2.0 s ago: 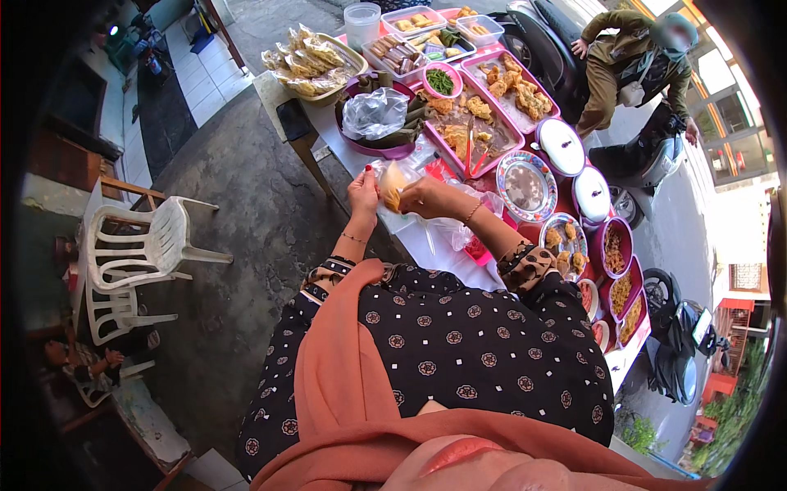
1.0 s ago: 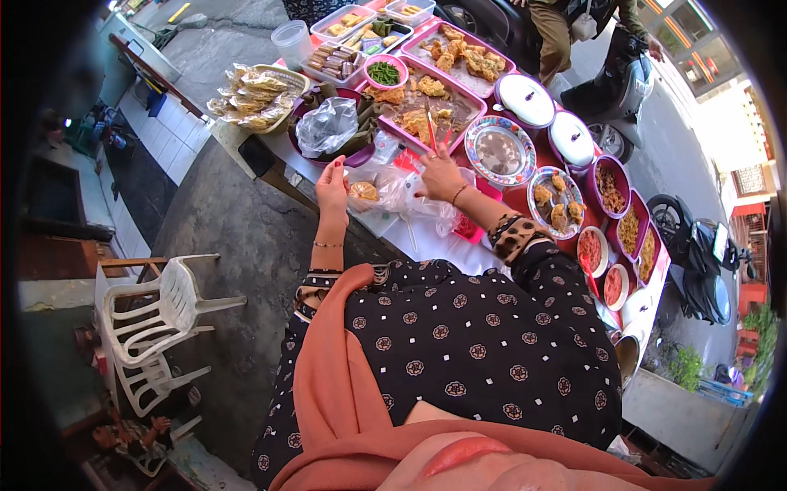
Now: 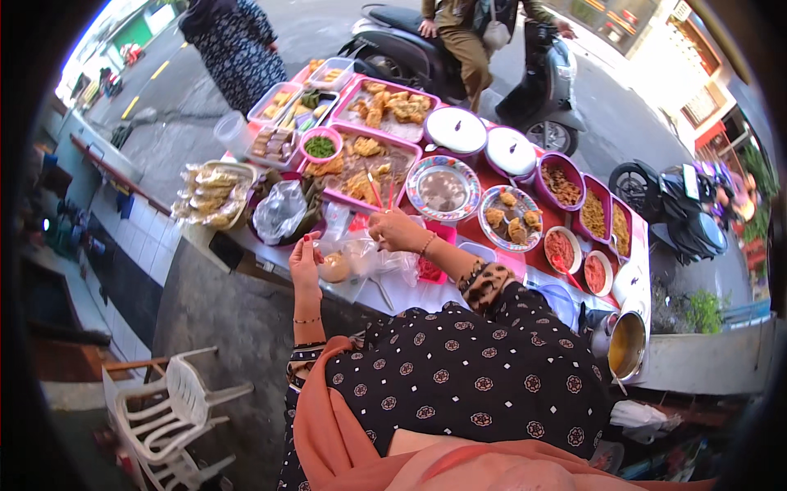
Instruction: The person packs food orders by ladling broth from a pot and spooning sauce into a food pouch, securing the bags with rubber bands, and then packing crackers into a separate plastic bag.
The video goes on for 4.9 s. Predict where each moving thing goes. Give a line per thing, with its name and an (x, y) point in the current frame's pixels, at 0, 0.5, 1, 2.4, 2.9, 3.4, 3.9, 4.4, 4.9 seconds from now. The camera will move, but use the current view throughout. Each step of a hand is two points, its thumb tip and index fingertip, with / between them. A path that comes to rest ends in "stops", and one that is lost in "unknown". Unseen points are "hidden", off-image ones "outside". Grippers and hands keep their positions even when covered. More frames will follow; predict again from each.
clear plastic bag with yellowish food pouch: (341, 261) (349, 238) stops
clear plastic bag with brownish food pouch: (396, 260) (398, 246) (402, 247) (402, 263) (420, 266) stops
left hand: (307, 237)/(318, 233) (323, 205)/(332, 204) (320, 217)/(328, 215) (312, 228)/(295, 222) (236, 294)/(244, 315) (200, 267)/(241, 232) (256, 240)/(239, 200) (298, 252)/(386, 249) (368, 257)/(385, 249)
right hand: (381, 246)/(382, 239) (411, 248)/(413, 227) (409, 242)/(404, 229) (417, 248)/(413, 235) (525, 188)/(589, 185) (507, 193)/(512, 195) (540, 203)/(586, 193) (473, 214)/(443, 199) (434, 210)/(430, 190)

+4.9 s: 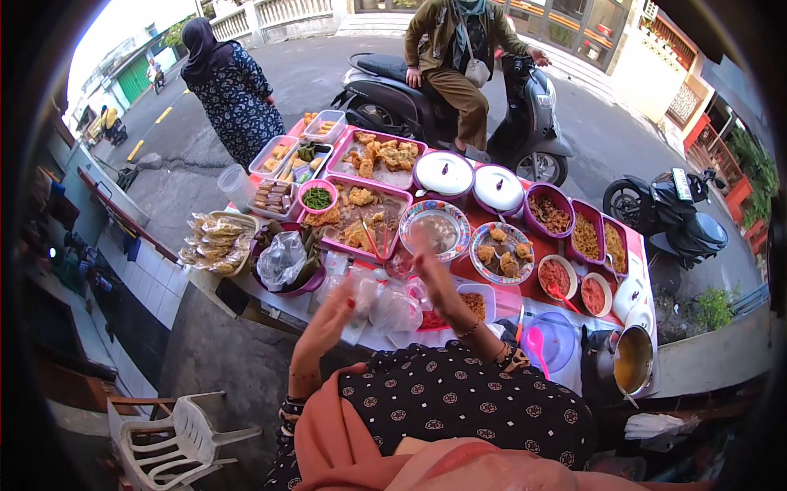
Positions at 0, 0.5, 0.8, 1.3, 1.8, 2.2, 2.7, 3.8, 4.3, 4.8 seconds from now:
left hand: (356, 302)/(374, 295) (345, 315)/(354, 298) (357, 316)/(349, 297) (381, 314)/(370, 300) (375, 325)/(372, 315) (390, 335)/(387, 320) (481, 379)/(483, 370) (579, 474)/(581, 471) (577, 483)/(574, 477) (588, 483)/(584, 476)
right hand: (413, 254)/(411, 236) (430, 251)/(414, 249) (372, 311)/(364, 292) (400, 311)/(403, 293) (477, 286)/(479, 273) (458, 431)/(458, 420) (518, 461)/(521, 453) outside (616, 460)/(626, 450) (615, 453)/(624, 442)

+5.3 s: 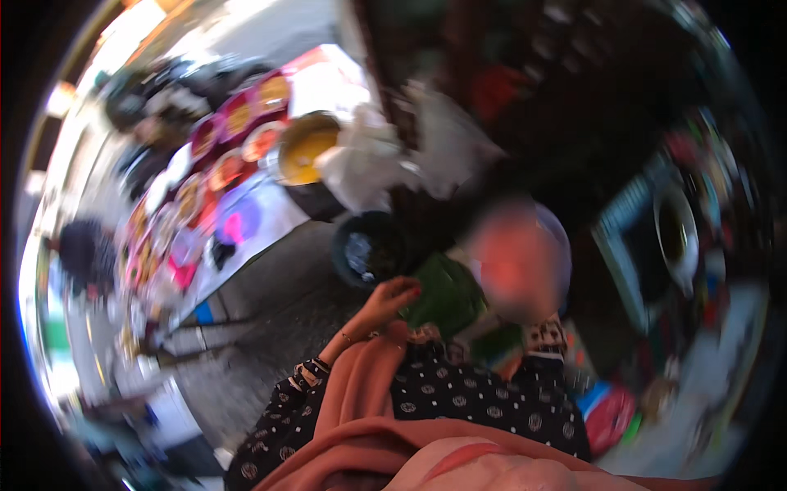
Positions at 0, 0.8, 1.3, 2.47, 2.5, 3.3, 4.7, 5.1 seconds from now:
small packet of pink crackers: hidden (383, 283) (315, 319) (152, 274) (153, 274) (174, 293) stops
small packet of pink crackers: hidden hidden (414, 264) (153, 269) (154, 270) (165, 277) (159, 294) (153, 293)
left hand: (416, 293)/(419, 288) (371, 273)/(377, 266) (318, 321)/(303, 311) (163, 306)/(157, 310) (163, 296)/(153, 301) (167, 300)/(167, 296) (153, 306)/(153, 298) (142, 303)/(137, 298)
right hand: (524, 248)/(532, 230) (497, 257)/(499, 246) (410, 277)/(408, 253) (154, 260)/(159, 262) (155, 263)/(160, 264) (168, 271)/(172, 275) (160, 294)/(167, 288) (192, 279)/(195, 270)

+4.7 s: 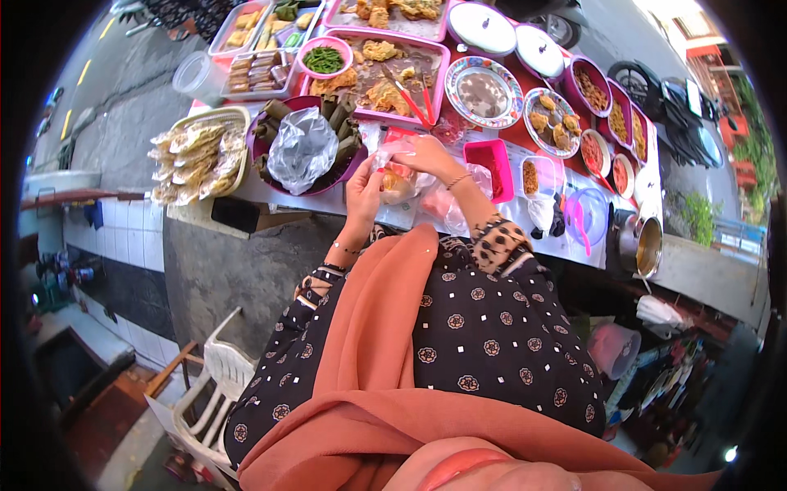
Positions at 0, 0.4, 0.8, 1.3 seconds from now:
left hand: (382, 172)/(381, 154) (384, 162)/(376, 140) (544, 278)/(551, 269) (579, 316)/(581, 314)
right hand: (398, 159)/(409, 155) (522, 227)/(525, 216) (509, 342)/(512, 334) (551, 348)/(551, 340)

